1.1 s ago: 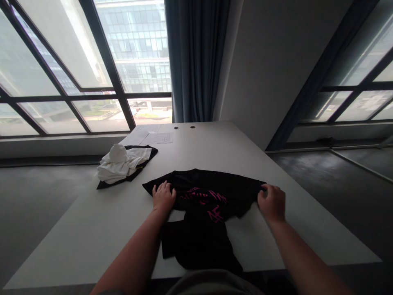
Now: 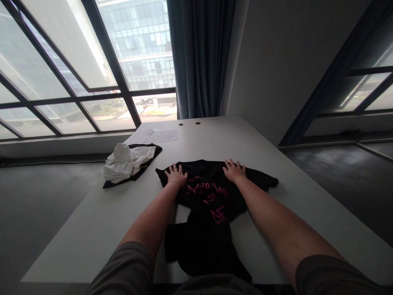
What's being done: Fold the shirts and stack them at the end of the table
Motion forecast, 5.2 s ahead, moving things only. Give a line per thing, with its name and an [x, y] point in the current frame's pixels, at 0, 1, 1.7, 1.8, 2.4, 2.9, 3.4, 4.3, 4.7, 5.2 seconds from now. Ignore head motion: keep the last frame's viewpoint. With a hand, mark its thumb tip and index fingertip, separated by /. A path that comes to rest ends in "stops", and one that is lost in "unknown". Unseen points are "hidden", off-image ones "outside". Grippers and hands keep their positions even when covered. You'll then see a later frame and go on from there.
black T-shirt with pink lettering: [207, 206] [207, 207] [206, 206] [206, 206] [206, 204] [206, 202] [206, 202] [205, 202] [204, 197] [205, 195]
left hand: [187, 172]/[180, 165] [182, 163]/[179, 160] [181, 167]/[179, 166] [181, 166]/[179, 165] [181, 158]/[178, 160] [181, 154]/[178, 155] [182, 152]/[179, 152] [183, 151]/[182, 153] [184, 159]/[184, 159] [168, 184]/[169, 178]
right hand: [224, 167]/[226, 161] [229, 157]/[230, 156] [228, 155]/[230, 154] [228, 156]/[230, 154] [227, 156]/[227, 156] [226, 152]/[226, 152] [223, 150]/[226, 151] [221, 151]/[223, 153] [222, 163]/[222, 160] [225, 190]/[218, 187]

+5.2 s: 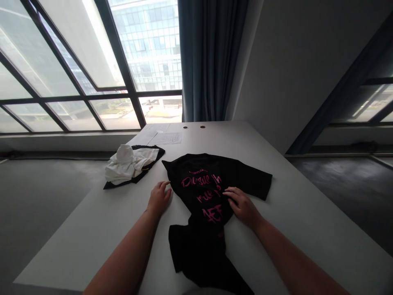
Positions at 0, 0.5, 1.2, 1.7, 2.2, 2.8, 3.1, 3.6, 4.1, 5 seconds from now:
black T-shirt with pink lettering: [206, 204] [205, 204] [200, 204] [200, 204] [202, 205] [202, 204] [202, 204] [202, 204] [203, 210] [208, 214]
left hand: [169, 189]/[170, 183] [194, 219]/[205, 207] [170, 202]/[174, 201] [156, 197]/[158, 198] [186, 211]/[186, 213] [177, 200]/[175, 203] [178, 201]/[178, 203] [179, 201]/[179, 204] [175, 200]/[177, 212] [179, 192]/[174, 194]
right hand: [228, 201]/[221, 196] [222, 215]/[212, 207] [226, 215]/[221, 211] [243, 210]/[238, 209] [226, 210]/[227, 216] [241, 200]/[241, 204] [222, 217]/[220, 217] [220, 214]/[224, 220] [253, 208]/[252, 225] [242, 201]/[244, 202]

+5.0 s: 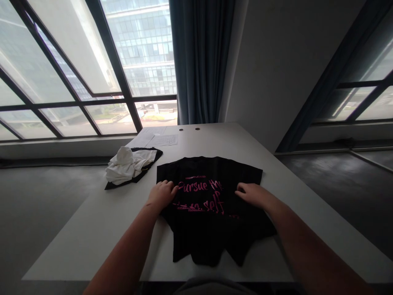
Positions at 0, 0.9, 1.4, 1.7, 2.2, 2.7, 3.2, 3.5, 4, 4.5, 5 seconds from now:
left hand: [178, 188]/[174, 191] [193, 166]/[187, 159] [195, 160]/[189, 155] [196, 159]/[190, 154] [190, 158]/[184, 155] [194, 158]/[190, 154] [190, 158]/[183, 155] [188, 156]/[182, 155] [174, 159]/[172, 156] [170, 161]/[168, 160] [172, 160]/[170, 160]
right hand: [235, 193]/[238, 194] [214, 164]/[216, 159] [217, 162]/[220, 158] [217, 161]/[220, 156] [215, 162]/[214, 156] [213, 163]/[212, 157] [216, 161]/[217, 155] stops

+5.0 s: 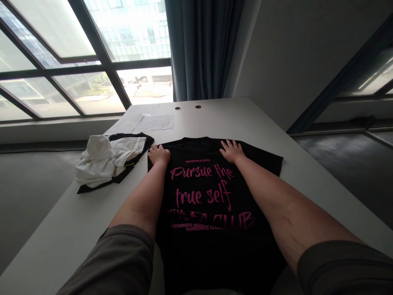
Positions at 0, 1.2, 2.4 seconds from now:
left hand: [165, 150]/[163, 148] [167, 150]/[164, 148] [173, 149]/[171, 146]

